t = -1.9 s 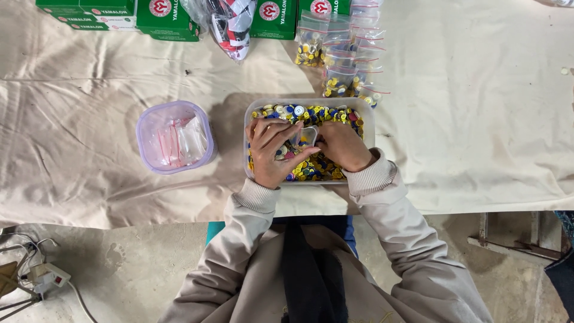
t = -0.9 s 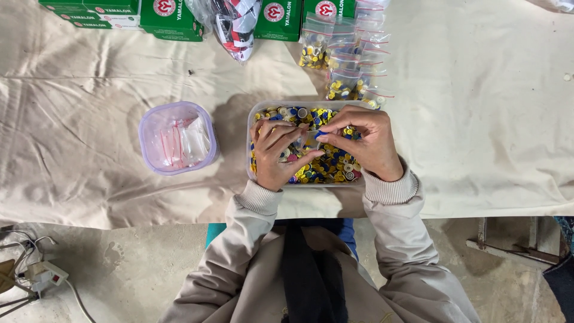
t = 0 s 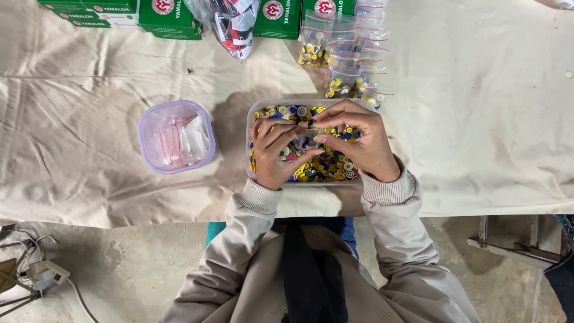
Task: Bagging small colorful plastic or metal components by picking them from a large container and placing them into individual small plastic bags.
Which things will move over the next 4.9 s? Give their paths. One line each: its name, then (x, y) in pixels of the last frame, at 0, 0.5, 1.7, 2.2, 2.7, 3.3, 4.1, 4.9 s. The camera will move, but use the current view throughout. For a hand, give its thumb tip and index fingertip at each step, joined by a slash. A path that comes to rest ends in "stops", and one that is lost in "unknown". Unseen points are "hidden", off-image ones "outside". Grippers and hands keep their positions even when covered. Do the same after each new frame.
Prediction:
pinch of small buttons: hidden hidden (327, 146) (316, 129) hidden hidden hidden hidden
right hand: (314, 136)/(315, 126) (321, 145)/(320, 139) (324, 146)/(319, 134) (315, 132)/(315, 122) (329, 119)/(326, 111) (316, 148)/(324, 153) (324, 138)/(325, 131) (314, 132)/(315, 127)

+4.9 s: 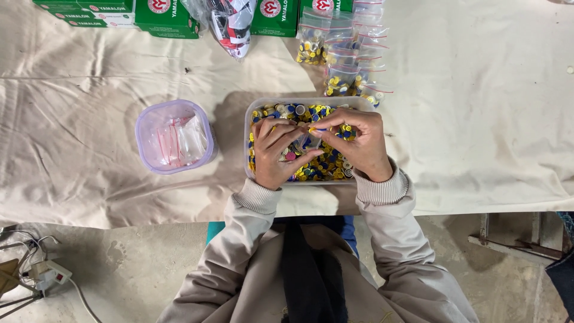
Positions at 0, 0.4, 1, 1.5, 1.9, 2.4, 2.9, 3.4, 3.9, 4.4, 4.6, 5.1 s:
pinch of white buttons: hidden hidden hidden hidden hidden hidden (334, 123) (324, 138) (313, 131) (305, 141) stops
right hand: (312, 131)/(313, 125) (318, 131)/(318, 127) (313, 136)/(314, 127) (319, 141)/(323, 130) (315, 141)/(317, 128) (314, 138)/(323, 144) (334, 129)/(331, 116) (323, 142)/(318, 119) (315, 127)/(314, 118) (333, 111)/(328, 103) (326, 135)/(324, 134) (311, 134)/(317, 136)

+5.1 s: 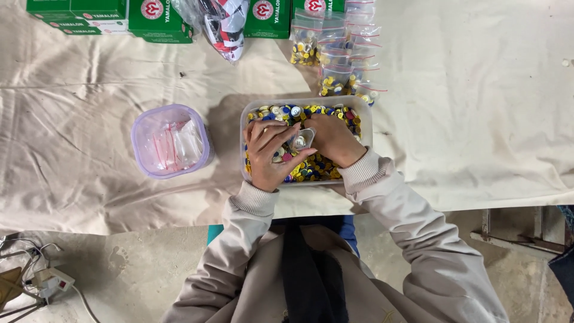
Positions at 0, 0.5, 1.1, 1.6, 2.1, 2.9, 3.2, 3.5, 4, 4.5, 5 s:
pinch of yellow buttons: hidden (321, 127) (311, 128) (312, 131) (308, 135) (301, 138) (300, 138) (302, 138) hidden hidden hidden
pinch of yellow buttons: hidden hidden hidden hidden hidden hidden hidden (325, 133) (310, 133) hidden hidden
right hand: (307, 135)/(313, 137) (316, 128)/(319, 126) (305, 130)/(306, 120) (308, 133)/(306, 124) (302, 137)/(301, 126) (311, 152)/(315, 149) (313, 152)/(313, 149) (327, 135)/(323, 129) (311, 135)/(311, 122) (307, 136)/(308, 124) (325, 149)/(326, 146)

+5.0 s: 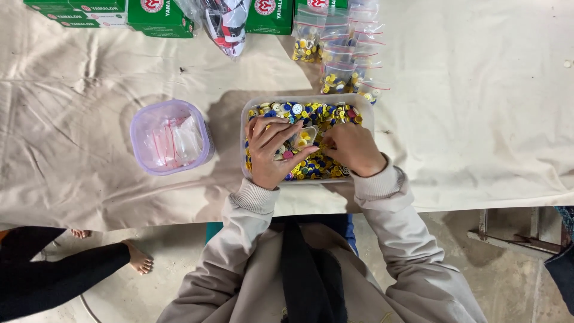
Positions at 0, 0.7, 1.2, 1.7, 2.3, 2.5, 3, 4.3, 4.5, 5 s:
small clear zip bag: (305, 137) (305, 138) (304, 137) (307, 131) (300, 118) (296, 105) (308, 38) (307, 47) stops
left hand: (313, 142)/(302, 121) (314, 144)/(303, 123) (315, 141)/(302, 124) (313, 151)/(312, 140) (306, 107)/(309, 105) (313, 102)/(289, 78) (263, 108)/(257, 98) (158, 149)/(160, 150) (161, 145)/(157, 148) (170, 145)/(165, 142)
right hand: (326, 147)/(327, 144) (330, 131)/(328, 126) (301, 150)/(307, 138) (316, 127)/(316, 126) (305, 96)/(307, 80) (304, 83)/(311, 67) (308, 24)/(314, 21) (311, 46)/(316, 41) (306, 45)/(312, 34) (310, 39)/(315, 32)

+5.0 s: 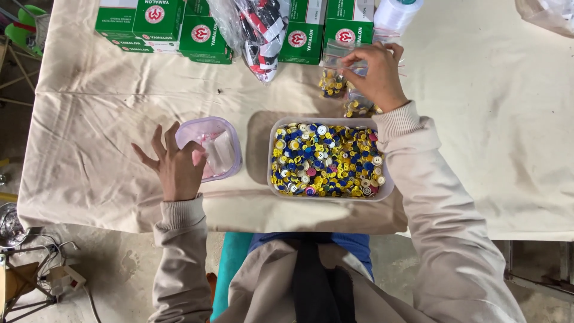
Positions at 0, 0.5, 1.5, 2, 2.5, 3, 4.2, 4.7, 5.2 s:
small clear zip bag: (201, 158) (255, 133) (331, 167) (328, 168) (328, 158) (327, 154) (322, 155) (320, 155) (309, 144)
pinch of white buttons: hidden hidden hidden hidden hidden hidden (346, 150) (327, 149) (308, 144)
left hand: (203, 157)/(199, 154) (232, 139)/(235, 130) (320, 158)/(339, 141) (317, 167)/(333, 148) (346, 174)/(339, 138) (329, 156)/(327, 143) (330, 161)/(318, 136) (329, 159)/(319, 138) (318, 151)/(301, 130)
right hand: (338, 69)/(343, 63) (330, 135)/(328, 127) (334, 170)/(338, 165) (341, 174)/(341, 160) (338, 168)/(347, 155) (334, 162)/(333, 152) (352, 156)/(347, 146) (330, 152)/(330, 141) (324, 152)/(323, 150)

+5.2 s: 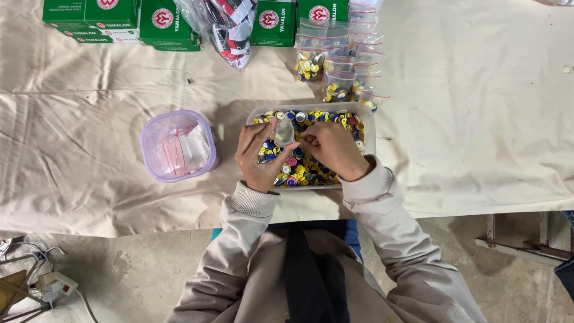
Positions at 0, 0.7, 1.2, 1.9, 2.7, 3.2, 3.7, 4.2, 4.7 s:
small clear zip bag: (284, 134) (288, 137) (296, 140) (293, 141) (294, 140) (294, 140) (295, 140) stops
pinch of blue and white buttons: hidden (313, 130) (303, 137) (300, 132) hidden hidden hidden hidden hidden
left hand: (295, 141)/(274, 119) (299, 143)/(280, 121) (305, 147)/(289, 122) (305, 147)/(289, 125) (303, 146)/(288, 124) (303, 147)/(287, 124) (304, 147)/(288, 124) (305, 149)/(293, 127) (306, 150)/(294, 128)
right hand: (303, 140)/(302, 137) (318, 131)/(314, 126) (309, 135)/(305, 126) (301, 134)/(299, 124) (313, 132)/(309, 122) (306, 171)/(308, 164) (304, 168)/(305, 165) (314, 142)/(311, 134) (311, 139)/(306, 126)

